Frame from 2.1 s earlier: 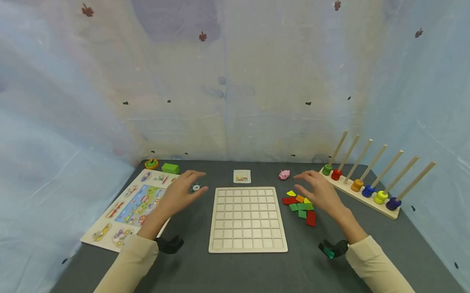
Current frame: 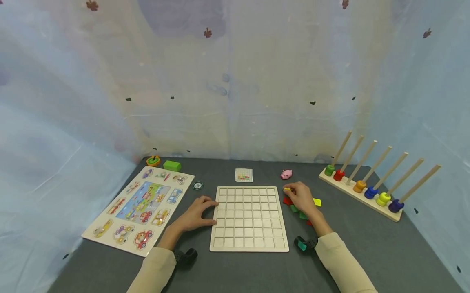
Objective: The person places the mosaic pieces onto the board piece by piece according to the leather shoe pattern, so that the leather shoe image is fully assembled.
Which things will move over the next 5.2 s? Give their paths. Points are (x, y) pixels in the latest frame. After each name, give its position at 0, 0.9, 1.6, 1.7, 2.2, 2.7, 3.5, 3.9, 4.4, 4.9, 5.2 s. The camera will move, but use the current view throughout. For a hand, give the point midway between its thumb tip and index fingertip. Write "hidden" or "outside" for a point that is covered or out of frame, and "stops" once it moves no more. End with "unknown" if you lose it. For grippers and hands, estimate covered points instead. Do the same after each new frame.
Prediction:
yellow angled mosaic tile: (287, 190) (231, 212) stops
yellow angled mosaic tile: (309, 200) (309, 200) (309, 200) (309, 200) (309, 200) (309, 201) (284, 198) (249, 210) (247, 214) stops
right hand: (281, 190) (229, 209) (226, 217) (227, 218) (269, 201) (303, 200) (281, 199) (246, 210) (243, 213) (266, 205) (290, 196)

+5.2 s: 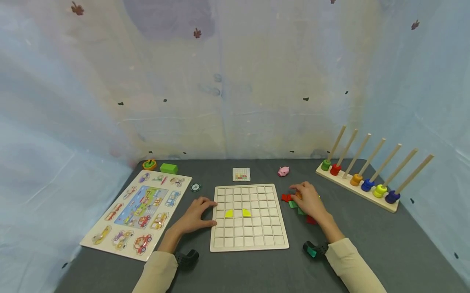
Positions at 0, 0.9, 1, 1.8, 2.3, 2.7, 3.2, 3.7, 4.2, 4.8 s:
orange square mosaic tile: (298, 195) (298, 192) (291, 190) (231, 219) (228, 222) stops
right hand: (288, 193) (294, 193) (288, 191) (229, 217) (225, 222) (230, 223) (260, 211) (282, 207) (291, 205) (290, 204)

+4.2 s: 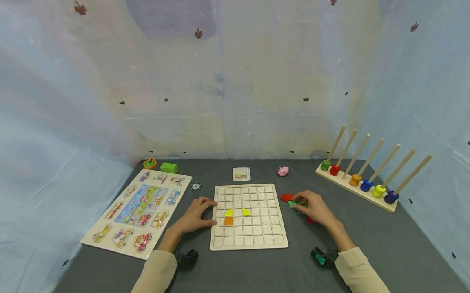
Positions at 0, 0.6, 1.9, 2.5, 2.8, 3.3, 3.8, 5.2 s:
yellow square mosaic tile: hidden hidden (284, 198) (240, 220) stops
green square mosaic tile: (292, 203) (292, 203) (292, 203) (292, 203) (292, 203) (292, 203) hidden (277, 204)
right hand: (290, 205) (289, 204) (280, 201) (238, 223) (236, 224) (238, 223) (268, 205) (272, 205)

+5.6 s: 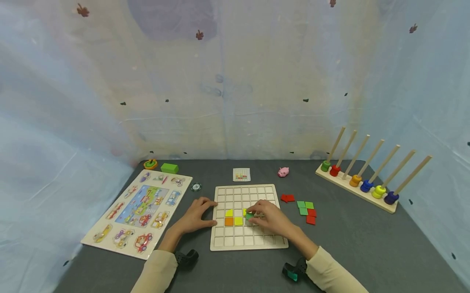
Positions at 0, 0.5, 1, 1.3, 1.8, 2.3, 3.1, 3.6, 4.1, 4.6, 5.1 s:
green square mosaic tile: (250, 216) (231, 231) stops
red square mosaic tile: (290, 198) (290, 198) (290, 198) (290, 198) (290, 198) (290, 198) (290, 197) (262, 208) (239, 231) stops
right hand: (245, 218) (228, 234) (227, 235) (226, 235) (246, 218) (277, 199) (285, 199) (257, 211) (237, 235) (236, 235) (245, 224)

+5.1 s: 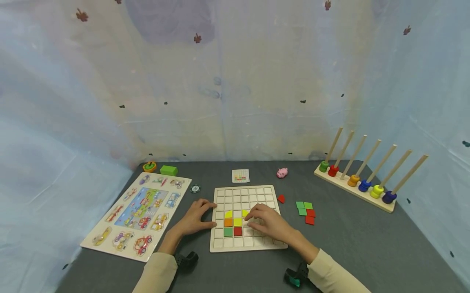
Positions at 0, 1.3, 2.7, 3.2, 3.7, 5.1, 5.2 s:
red square mosaic tile: (311, 213) (310, 211) (275, 215) (249, 231) stops
right hand: (244, 225) (300, 215) (272, 217) (247, 235) (244, 236) (288, 207) (290, 206)

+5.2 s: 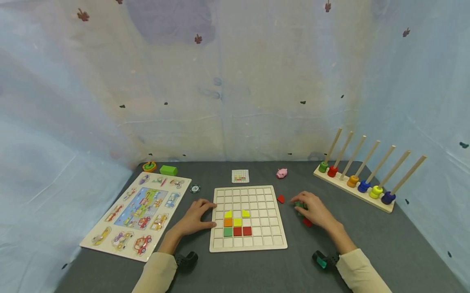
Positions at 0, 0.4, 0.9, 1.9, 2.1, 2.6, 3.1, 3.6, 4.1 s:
green square mosaic tile: (299, 204) (299, 205) (297, 203) (281, 206) (272, 212) (257, 228) stops
right hand: (290, 207) (293, 206) (295, 205) (277, 207) (267, 213) (252, 230) (253, 233) (254, 235) (277, 218)

